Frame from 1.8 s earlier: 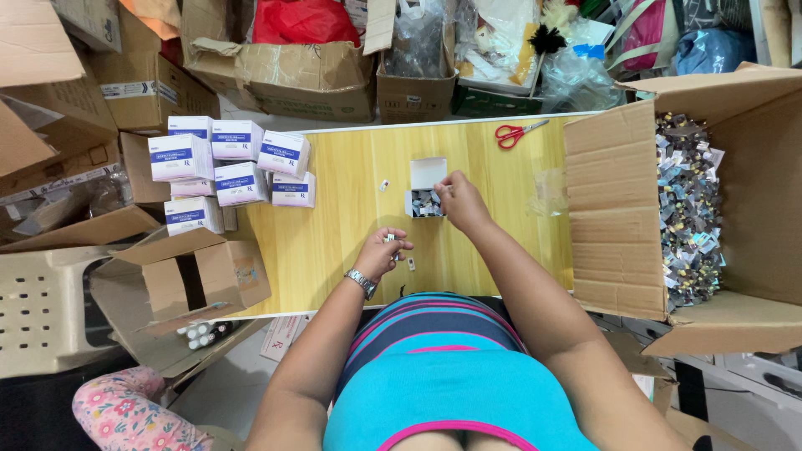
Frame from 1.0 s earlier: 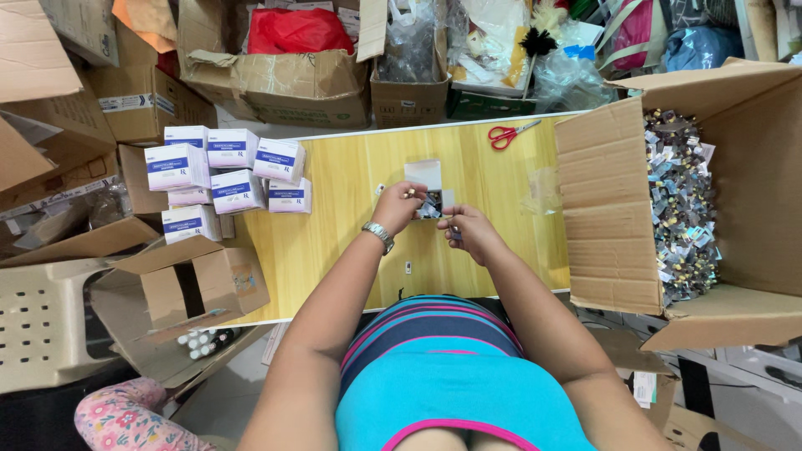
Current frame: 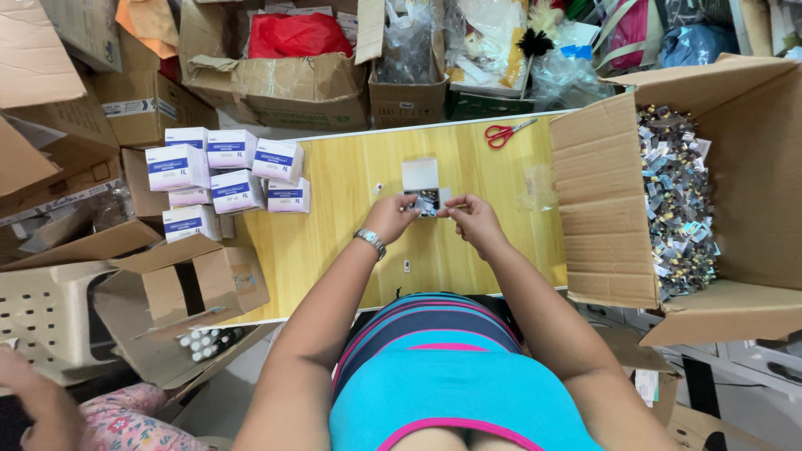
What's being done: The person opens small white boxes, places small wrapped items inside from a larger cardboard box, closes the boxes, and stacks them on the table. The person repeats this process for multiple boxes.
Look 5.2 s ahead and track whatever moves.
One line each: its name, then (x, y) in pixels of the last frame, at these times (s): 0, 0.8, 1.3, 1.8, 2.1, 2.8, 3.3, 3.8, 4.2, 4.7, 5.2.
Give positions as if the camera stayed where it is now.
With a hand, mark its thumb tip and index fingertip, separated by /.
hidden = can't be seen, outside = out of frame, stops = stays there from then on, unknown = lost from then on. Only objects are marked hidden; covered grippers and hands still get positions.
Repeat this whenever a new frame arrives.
small white box with teal print, filled with packets: (422, 200) (422, 200) (422, 200) (422, 200) (422, 200) (412, 197) (425, 204) (438, 199) (453, 195) stops
handful of foil-wrapped packets: (411, 207) (403, 222) (398, 232) (350, 297) (346, 294) (393, 215) (408, 201) (405, 221) (446, 202) (422, 219) hidden
left hand: (418, 212)/(415, 199) (408, 266)/(409, 258) (411, 229)/(408, 228) (352, 279)/(356, 284) (339, 274)/(353, 277) (394, 196)/(402, 194) (405, 187)/(407, 180) (405, 205)/(408, 200) (447, 199)/(451, 190) (420, 205)/(422, 201) (446, 198)/(448, 198)
right hand: (450, 210)/(448, 204) (448, 215)/(447, 211) (424, 203)/(423, 197) (373, 183)/(373, 184) (368, 188)/(371, 184) (424, 185)/(427, 176) (435, 217)/(450, 188) (453, 199)/(466, 173) (457, 194)/(444, 192) (461, 190)/(453, 187) (478, 196)/(470, 192)

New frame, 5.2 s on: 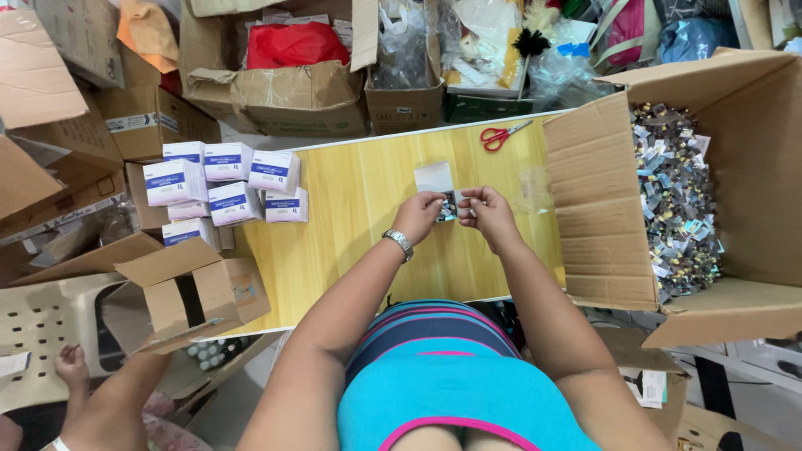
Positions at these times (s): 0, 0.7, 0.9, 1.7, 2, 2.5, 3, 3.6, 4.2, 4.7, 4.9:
small white box with teal print, filled with packets: (441, 202) (441, 202) (441, 202) (441, 202) (441, 202) (441, 202) (441, 202) (453, 203) (742, 172) (786, 161) (789, 166)
left hand: (440, 202)/(443, 201) (432, 204)/(435, 211) (442, 193)/(445, 197) (439, 208)/(445, 197) (449, 203)/(453, 193) (438, 199)/(442, 189) (394, 210)/(391, 195) (439, 225)/(427, 198) (614, 206)/(616, 156) (662, 197)/(655, 148) (664, 197)/(654, 148)
right hand: (473, 199)/(464, 195) (456, 194)/(446, 180) (454, 198)/(440, 183) (460, 192)/(450, 190) (466, 196)/(453, 192) (455, 201)/(450, 192) (483, 201)/(486, 191) (661, 184)/(670, 168) (658, 204)/(676, 194) (700, 169)/(706, 153) (720, 163)/(717, 149)

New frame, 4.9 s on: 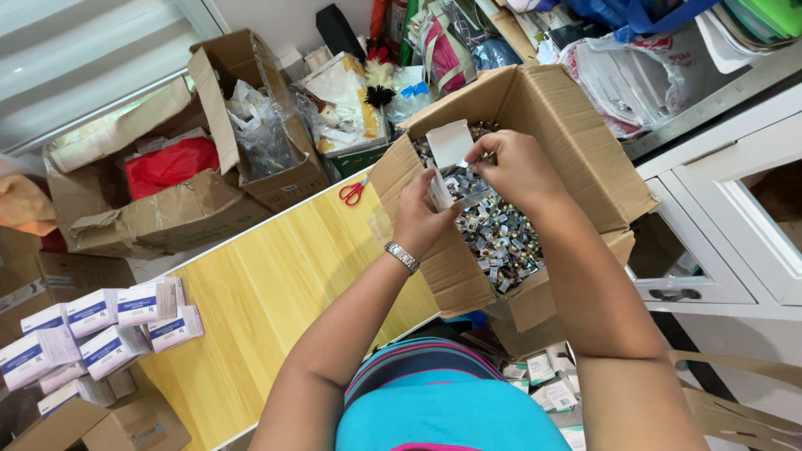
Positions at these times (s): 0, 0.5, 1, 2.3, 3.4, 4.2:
small white box with teal print, filled with packets: (460, 180) (456, 180) (418, 177) (396, 207) (300, 304) (292, 295)
left hand: (460, 209)/(435, 171) (461, 208)/(434, 170) (433, 202)/(410, 181) (413, 232)/(392, 207) (318, 340)/(308, 310) (310, 317)/(279, 279)
right hand: (474, 172)/(469, 162) (469, 168)/(466, 147) (481, 177)/(491, 152) (508, 191)/(513, 165) (329, 302)/(326, 267) (312, 282)/(312, 261)

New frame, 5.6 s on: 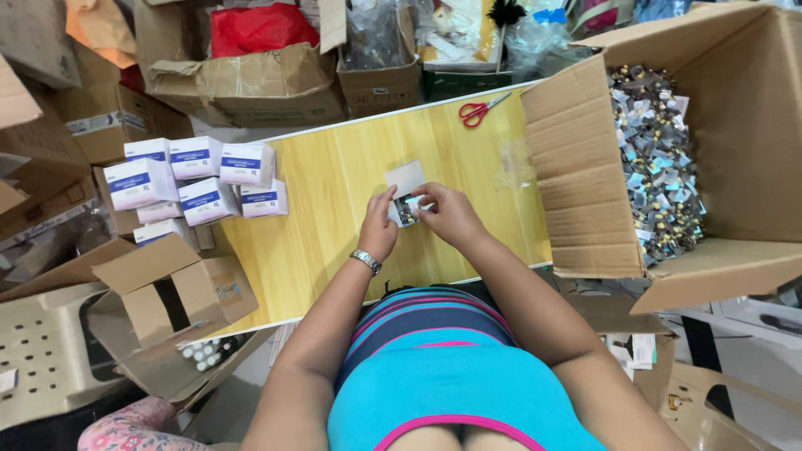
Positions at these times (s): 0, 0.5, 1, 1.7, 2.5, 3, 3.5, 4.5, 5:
small white box with teal print, filled with packets: (406, 208) (421, 206) (435, 203) (426, 204) (430, 202) (430, 202) (421, 213) (420, 211) (392, 226)
left hand: (387, 223)/(395, 187) (399, 222)/(406, 188) (415, 211)/(409, 182) (411, 221)/(408, 197) (414, 221)/(409, 195) (414, 238)/(420, 212) (418, 232)/(409, 215) (414, 233)/(411, 223) (393, 234)/(395, 206)
right hand: (415, 211)/(416, 194) (630, 198)/(654, 161) (628, 159)/(634, 151) (439, 206)/(433, 196) (433, 220)/(446, 189) (443, 182)/(459, 154) (431, 230)/(433, 219) (431, 235)/(428, 225) (448, 235)/(450, 223)

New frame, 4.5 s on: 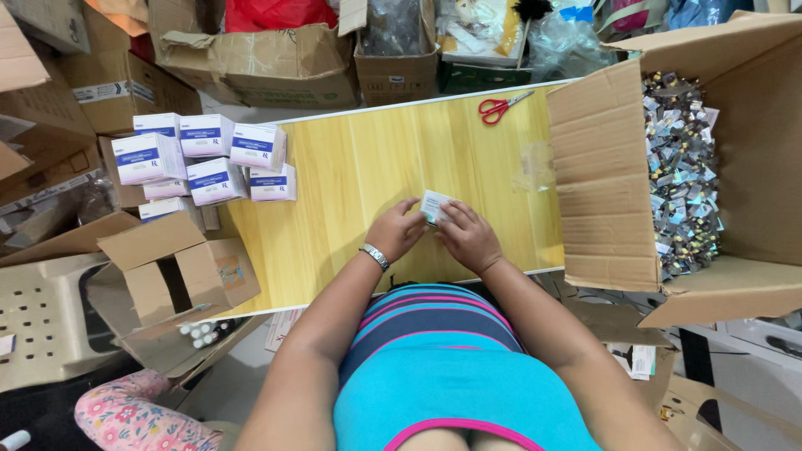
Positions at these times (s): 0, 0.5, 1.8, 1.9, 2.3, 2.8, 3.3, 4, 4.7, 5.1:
small white box with teal print, filled with packets: (435, 208) (409, 219) hidden hidden hidden (253, 230) stops
small empty white box: hidden hidden hidden hidden (593, 411) (543, 242) (452, 205) (442, 208) stops
left hand: (426, 229)/(424, 219) (404, 229)/(409, 200) (548, 327)/(566, 318) (546, 330)/(564, 323) (544, 319)/(562, 310) (552, 296)/(573, 264) (443, 223)/(432, 202) (441, 237)/(433, 177) (448, 221)/(447, 180) (458, 219)/(459, 195)
right hand: (443, 232)/(441, 222) (460, 233)/(463, 221) (610, 369)/(626, 371) (578, 378)/(608, 386) (599, 384)/(618, 388) (552, 268)/(553, 254) (462, 224)/(467, 222) (455, 244)/(453, 218) (638, 168)/(683, 122) (629, 172)/(633, 154)

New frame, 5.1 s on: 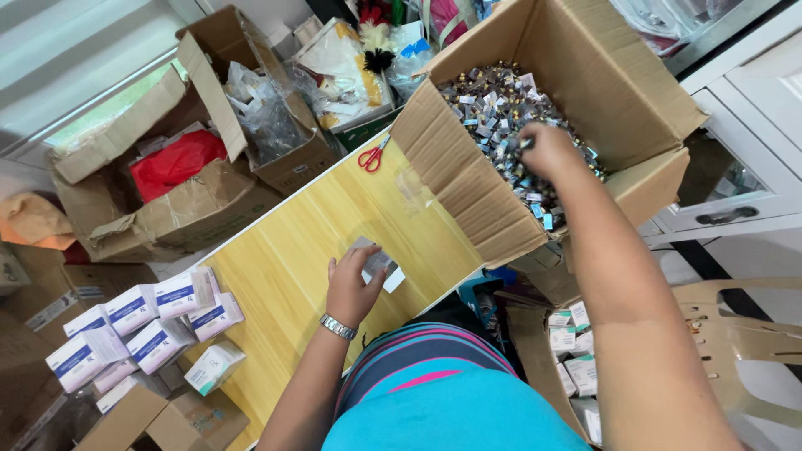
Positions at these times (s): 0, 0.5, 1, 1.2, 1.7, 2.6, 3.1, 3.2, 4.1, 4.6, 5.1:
small white box with teal print, filled with packets: (214, 367) (214, 367) (214, 367) (214, 367) (240, 313) (330, 270) (377, 227) (395, 217) (390, 199) (391, 185) (391, 215)
folded paper leaflet: (526, 81) (526, 81) (526, 81) (526, 81) (526, 81) (526, 81) (526, 81) (526, 81) (545, 71) (452, 210) (418, 206)
left hand: (385, 270)/(377, 248) (390, 272)/(383, 255) (307, 290)/(286, 279) (244, 339)/(205, 334) (262, 317)/(219, 315) (342, 286)/(317, 241) (336, 226)/(312, 207) (351, 220)/(352, 210) (372, 207)/(350, 206) (393, 214)/(356, 190) (395, 256)/(363, 218)
right hand: (520, 158)/(517, 141) (529, 146)/(537, 144) (518, 147)/(550, 105) (520, 170)/(542, 136) (389, 244)/(396, 219) (350, 283)/(334, 242) (381, 270)/(393, 197) (394, 263)/(402, 189) (546, 75)/(548, 66) (443, 201)/(429, 190) (408, 201)/(405, 174)

